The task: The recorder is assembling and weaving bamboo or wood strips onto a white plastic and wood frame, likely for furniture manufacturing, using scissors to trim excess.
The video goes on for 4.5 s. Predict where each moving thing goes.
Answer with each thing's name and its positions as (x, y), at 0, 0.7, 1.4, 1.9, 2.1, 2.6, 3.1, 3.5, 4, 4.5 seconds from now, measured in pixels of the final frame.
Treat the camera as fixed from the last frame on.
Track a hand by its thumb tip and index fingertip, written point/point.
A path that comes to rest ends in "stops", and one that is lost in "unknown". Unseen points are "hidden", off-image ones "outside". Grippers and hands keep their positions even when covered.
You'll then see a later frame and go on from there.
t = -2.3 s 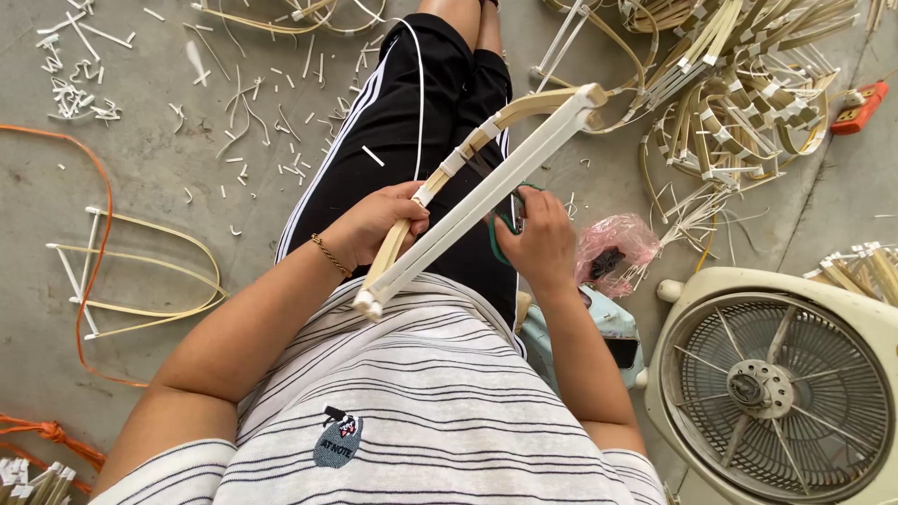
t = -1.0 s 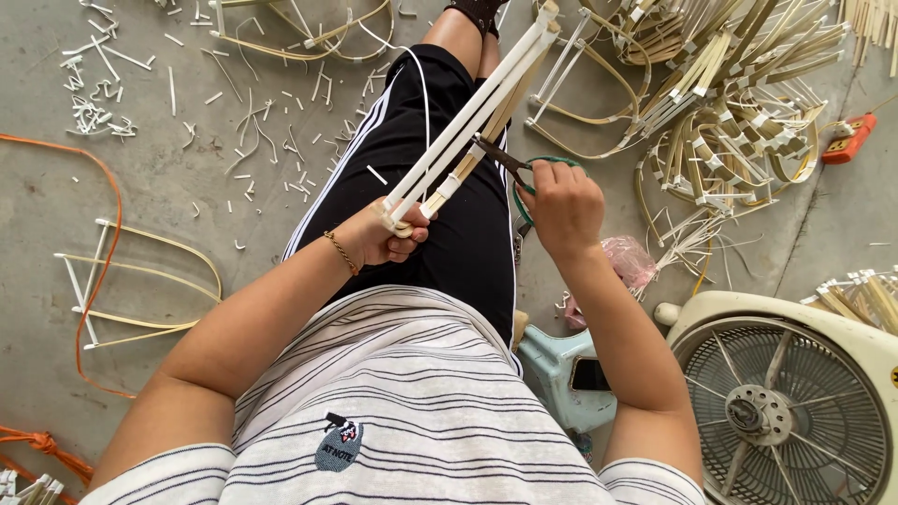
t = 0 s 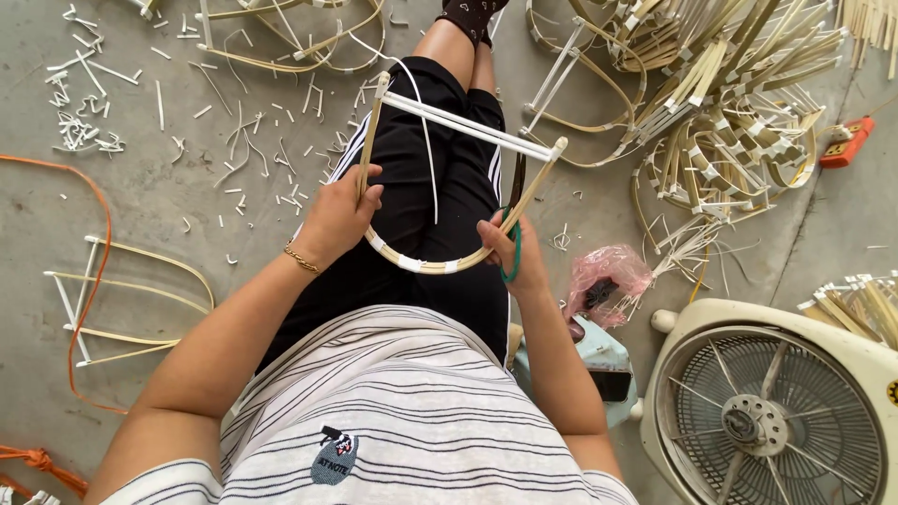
U-shaped bamboo frame with white crossbars: (452, 185) (268, 19) (268, 19) (268, 19) (268, 19) (268, 19) (268, 19) hidden hidden hidden
U-shaped bamboo frame with white crossbars: (585, 101) (585, 101) (585, 101) (585, 101) (607, 105) (652, 128) (543, 182) (514, 225) (521, 267) (496, 228)
U-shaped bamboo frame with white crossbars: (585, 76) (585, 76) (585, 76) (585, 76) (585, 76) (519, 79) (558, 90) stops
green-handled scissors: (514, 217) (509, 251) (506, 249) (506, 249) (506, 249) (506, 249) (506, 249) hidden hidden hidden
long white plastic strip: (424, 119) (424, 119) (566, 178) (571, 197) stops
left hand: (381, 190)/(378, 173) (386, 154)/(387, 111) (486, 224)/(503, 205) (431, 165)/(434, 133) (427, 160)/(430, 129) (458, 189)/(458, 165) (464, 206)/(453, 160) (445, 223)/(458, 210) (443, 231)/(438, 227) (449, 234)/(452, 220)
right hand: (484, 225)/(493, 229) (497, 263)/(508, 253) (550, 192)/(538, 190) (519, 165)/(524, 161) (531, 147)/(534, 145) (623, 213)/(620, 226) (569, 286)/(551, 280) (479, 206)/(487, 187) (456, 209)/(451, 220) (473, 178)/(466, 180)

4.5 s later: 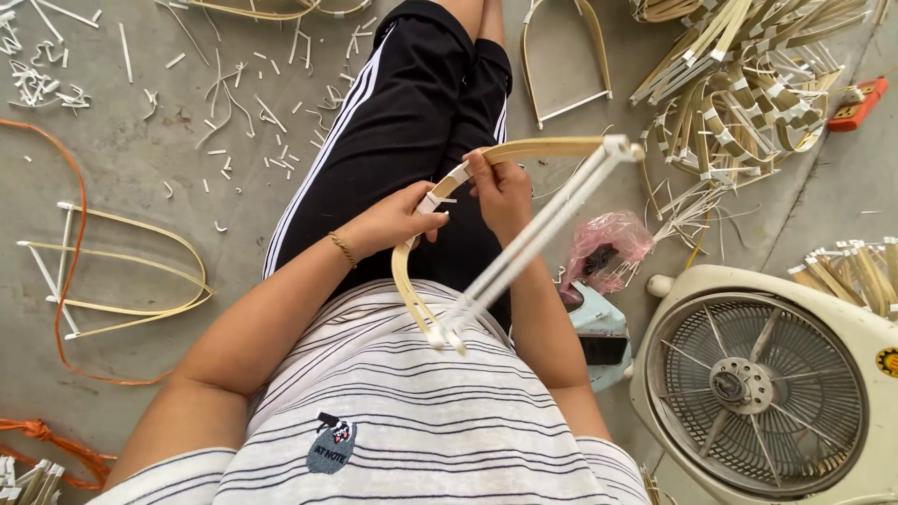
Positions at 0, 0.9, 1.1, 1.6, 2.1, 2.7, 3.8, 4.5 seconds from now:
U-shaped bamboo frame with white crossbars: (491, 224) (511, 267) (517, 271) (396, 219) (379, 225) (443, 260) (511, 104) (519, 80)
green-handled scissors: hidden hidden hidden hidden hidden hidden (497, 223) (546, 246)
left hand: (443, 218)/(447, 202) (428, 208)/(442, 184) (428, 211)/(445, 182) (440, 194)/(454, 183) (419, 231)/(426, 221) (418, 199)/(416, 194) (408, 130)/(410, 131) (419, 148)/(413, 160)
right hand: (470, 158)/(462, 159) (437, 199)/(428, 202) (434, 189)/(429, 201) (448, 213)/(450, 158) (456, 191)/(451, 215) (425, 146)/(413, 167) (483, 233)/(498, 213) (554, 242)/(520, 243)

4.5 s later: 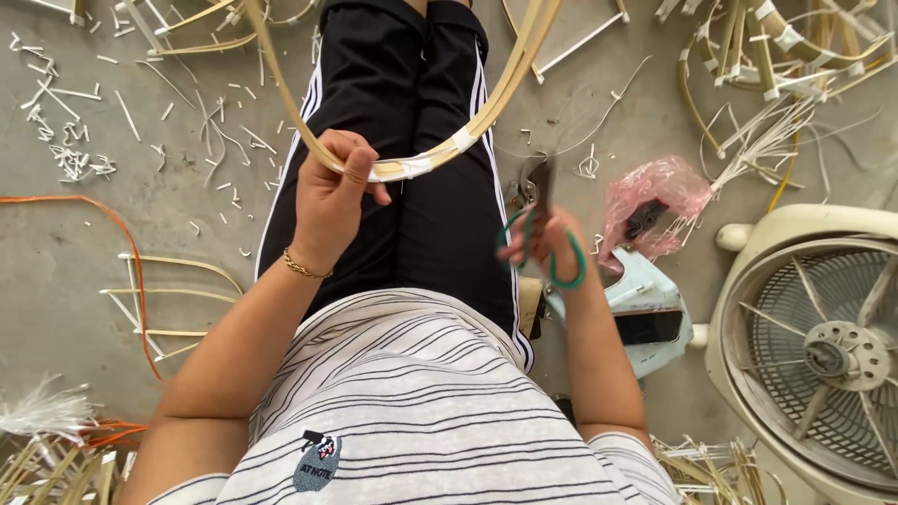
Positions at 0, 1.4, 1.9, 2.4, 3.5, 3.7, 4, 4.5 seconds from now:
U-shaped bamboo frame with white crossbars: (400, 70) (456, 110) (399, 85) (379, 82) (369, 88) (356, 76) (390, 170) (328, 101)
green-handled scissors: (542, 224) (455, 263) (449, 258) (448, 260) (452, 250) (494, 219) (502, 206) (429, 264)
left hand: (364, 153)/(366, 165) (341, 200)/(354, 192) (331, 192)/(352, 192) (331, 187)/(352, 192) (325, 190)/(348, 193) (326, 178)/(353, 178) (351, 184)/(366, 177) (318, 166)/(350, 171)
right hand: (558, 215)/(526, 220) (463, 244)/(434, 282) (455, 239)/(422, 281) (455, 240)/(424, 282) (456, 242)/(439, 274) (484, 227)/(460, 225) (466, 179)/(483, 162) (436, 246)/(404, 283)

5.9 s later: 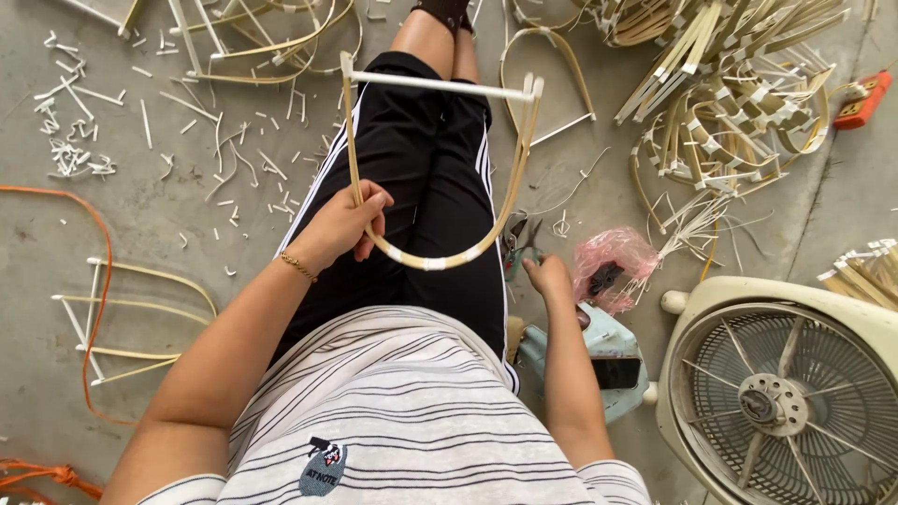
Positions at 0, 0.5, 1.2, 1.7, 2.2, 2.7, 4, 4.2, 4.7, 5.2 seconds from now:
U-shaped bamboo frame with white crossbars: (438, 168) (321, 69) (298, 23) (298, 23) (298, 23) (298, 23) hidden hidden hidden hidden
U-shaped bamboo frame with white crossbars: (547, 84) (547, 84) (555, 85) (492, 153) (510, 233) (603, 288) (536, 120) (436, 72) (393, 61) (540, 94)
left hand: (380, 195)/(389, 206) (333, 114)/(324, 110) (403, 156)/(383, 100) (378, 42)/(407, 53) (462, 157)/(474, 128) (483, 332)/(509, 283) (439, 164)/(443, 166) (408, 111)/(413, 126) (385, 116)/(387, 122) (410, 174)/(398, 172)
right hand: (524, 262)/(545, 255) (534, 186)/(517, 181) (504, 137)/(517, 135) (537, 228)/(564, 220) (574, 341)/(580, 277) (631, 293)/(585, 279) (556, 206)/(574, 153) (567, 195)/(573, 187) (541, 230)/(550, 214) (540, 276)/(503, 242)

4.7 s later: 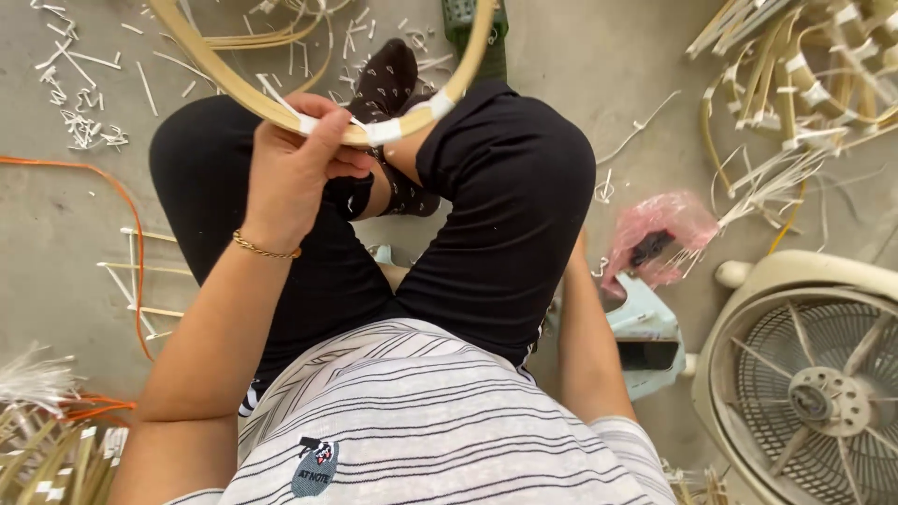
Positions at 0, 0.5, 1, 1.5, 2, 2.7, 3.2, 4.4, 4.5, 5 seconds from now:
U-shaped bamboo frame with white crossbars: (330, 49) (527, 95) (549, 177) (549, 187) (538, 168) (533, 177) (527, 159) (483, 266) (479, 269) (398, 87)
green-handled scissors: (523, 236) (495, 271) (479, 238) (458, 231) (456, 234) (451, 234) (452, 234) (393, 232) (396, 228) (493, 227)
left hand: (336, 113)/(342, 118) (364, 188)/(349, 185) (368, 195)/(357, 201) (368, 193)/(356, 194) (365, 186)/(356, 189) (356, 179)/(351, 185) (359, 180)/(352, 183) (332, 165)/(325, 157) (334, 164)/(327, 156) (389, 167)/(383, 106)
right hand: (558, 207)/(570, 189) (517, 307)/(485, 255) (517, 211)/(461, 248) (490, 213)/(431, 243) (490, 212)/(440, 246) (483, 211)/(435, 254) (469, 208)/(426, 241) (429, 199)/(374, 248) (431, 198)/(382, 248) (472, 250)/(488, 214)

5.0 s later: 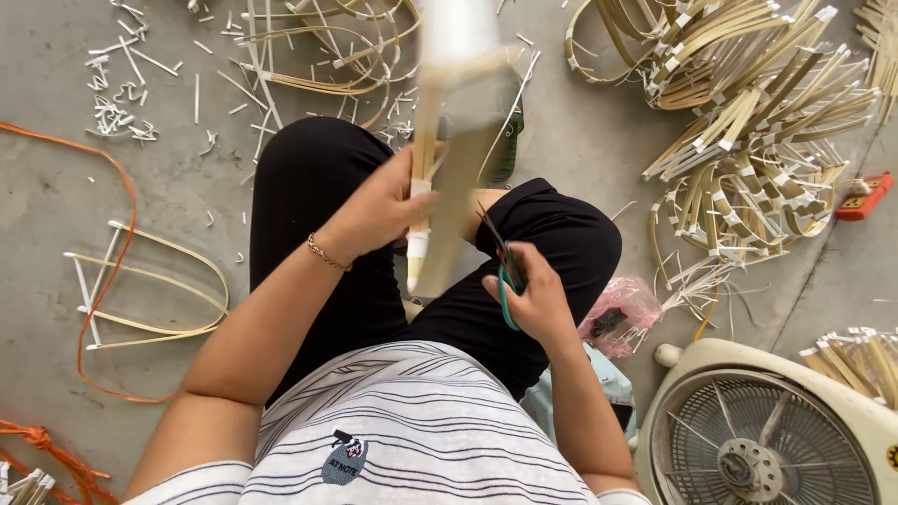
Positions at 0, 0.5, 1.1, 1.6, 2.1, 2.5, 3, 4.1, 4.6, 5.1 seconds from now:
U-shaped bamboo frame with white crossbars: (452, 140) (471, 158) (455, 147) (469, 115) (480, 137) outside (347, 57) stops
U-shaped bamboo frame with white crossbars: hidden hidden hidden hidden (739, 148) (739, 148) (730, 127) (645, 172) (550, 231) (564, 340)
green-handled scissors: (505, 264) (489, 260) (515, 261) hidden hidden hidden (643, 207) hidden hidden hidden
left hand: (443, 195)/(445, 149) (450, 233)/(463, 200) (464, 235)/(472, 212) (448, 203)/(449, 197) (430, 185)/(413, 167) (413, 89)/(364, 36) (503, 134)/(497, 113) (584, 97)/(582, 71) (501, 197)/(524, 219) (474, 296)/(479, 282)
right hand: (484, 281)/(498, 254) (467, 268)/(494, 236) (493, 267)/(518, 255) (580, 267)/(589, 267) (559, 232)/(556, 206) (645, 230)/(641, 209) (690, 152)/(717, 150) (643, 286)/(636, 268) (591, 269)/(618, 232) (505, 264)/(507, 256)

